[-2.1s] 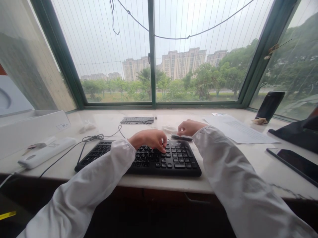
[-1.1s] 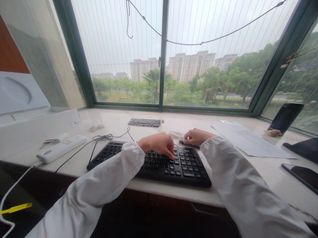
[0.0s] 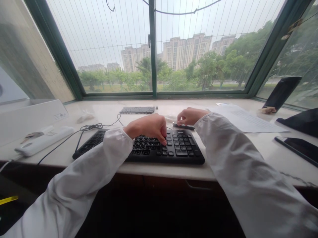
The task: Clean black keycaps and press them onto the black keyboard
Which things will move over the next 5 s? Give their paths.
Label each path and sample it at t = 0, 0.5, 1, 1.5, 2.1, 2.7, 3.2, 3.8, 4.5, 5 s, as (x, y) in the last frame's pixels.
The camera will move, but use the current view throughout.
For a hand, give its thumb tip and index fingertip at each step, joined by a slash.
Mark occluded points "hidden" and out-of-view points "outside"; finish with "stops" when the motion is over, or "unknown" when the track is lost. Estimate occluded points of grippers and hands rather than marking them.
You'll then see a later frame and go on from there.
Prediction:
black keycap: (165, 142) (164, 142) (165, 143) (166, 141) (165, 142) (165, 143) (164, 144) (164, 136) hidden hidden
left hand: (167, 145)/(166, 139) (167, 145)/(165, 139) (166, 145)/(165, 140) (167, 141)/(164, 139) (167, 144)/(165, 139) (165, 145)/(165, 138) (166, 145)/(165, 140) (168, 135)/(164, 134) (144, 116)/(144, 115) (141, 116)/(143, 117)
right hand: (177, 124)/(179, 125) (175, 125)/(176, 125) (176, 125)/(177, 126) (175, 126)/(178, 126) (176, 125)/(178, 126) (174, 125)/(175, 126) (175, 125)/(175, 126) (178, 124)/(178, 126) (170, 111)/(171, 113) (158, 108)/(158, 107)

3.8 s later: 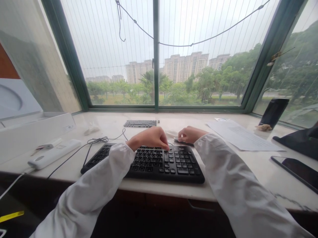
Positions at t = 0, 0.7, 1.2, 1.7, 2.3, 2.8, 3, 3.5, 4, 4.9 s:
black keycap: (158, 122) (158, 122) (158, 122) (159, 123) (158, 117) (159, 123) (160, 124) (161, 125) (164, 126) (164, 123)
white cleaning wipe: (172, 134) (172, 134) (172, 134) (172, 134) (172, 134) (172, 134) (172, 134) (171, 134) (167, 126) (168, 124)
left hand: (170, 153)/(167, 151) (148, 131)/(147, 131) (145, 131)/(147, 132) (143, 129)/(147, 132) (146, 127)/(147, 128) (159, 126)/(160, 124) (160, 127)/(162, 124) (160, 128)/(162, 124) (165, 128)/(165, 124) (167, 126)/(165, 122)
right hand: (179, 140)/(180, 142) (171, 127)/(173, 129) (160, 122)/(160, 121) (159, 123)/(160, 122) (159, 117)/(161, 118) (159, 125)/(162, 126) (162, 125)/(164, 127) (179, 135)/(179, 136) (165, 123)/(165, 127) (166, 122)/(165, 124)

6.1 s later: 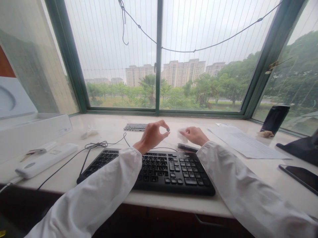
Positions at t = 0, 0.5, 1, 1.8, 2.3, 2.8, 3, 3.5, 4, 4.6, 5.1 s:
black keycap: (168, 130) (169, 134) (172, 139) (170, 159) (170, 158) (170, 158) stops
left hand: (169, 132)/(168, 129) (173, 137)/(170, 130) (169, 140)/(166, 133) (164, 140)/(161, 137) (164, 140)/(161, 138) (164, 140)/(162, 138) (165, 140)/(162, 138) (165, 140)/(162, 137) (165, 140)/(162, 138) (165, 139)/(162, 137) (171, 155)/(167, 154)
right hand: (179, 131)/(185, 137) (170, 136)/(170, 133) (172, 142)/(170, 140) (170, 161)/(170, 158) stops

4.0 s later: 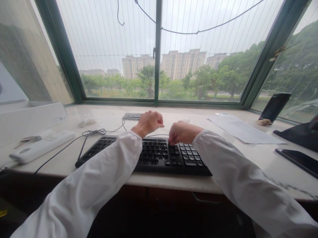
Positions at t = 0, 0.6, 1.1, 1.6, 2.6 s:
left hand: (164, 126)/(161, 125) (164, 126)/(161, 124) (171, 140)/(166, 139) (171, 143)/(168, 142) (171, 144)/(165, 144)

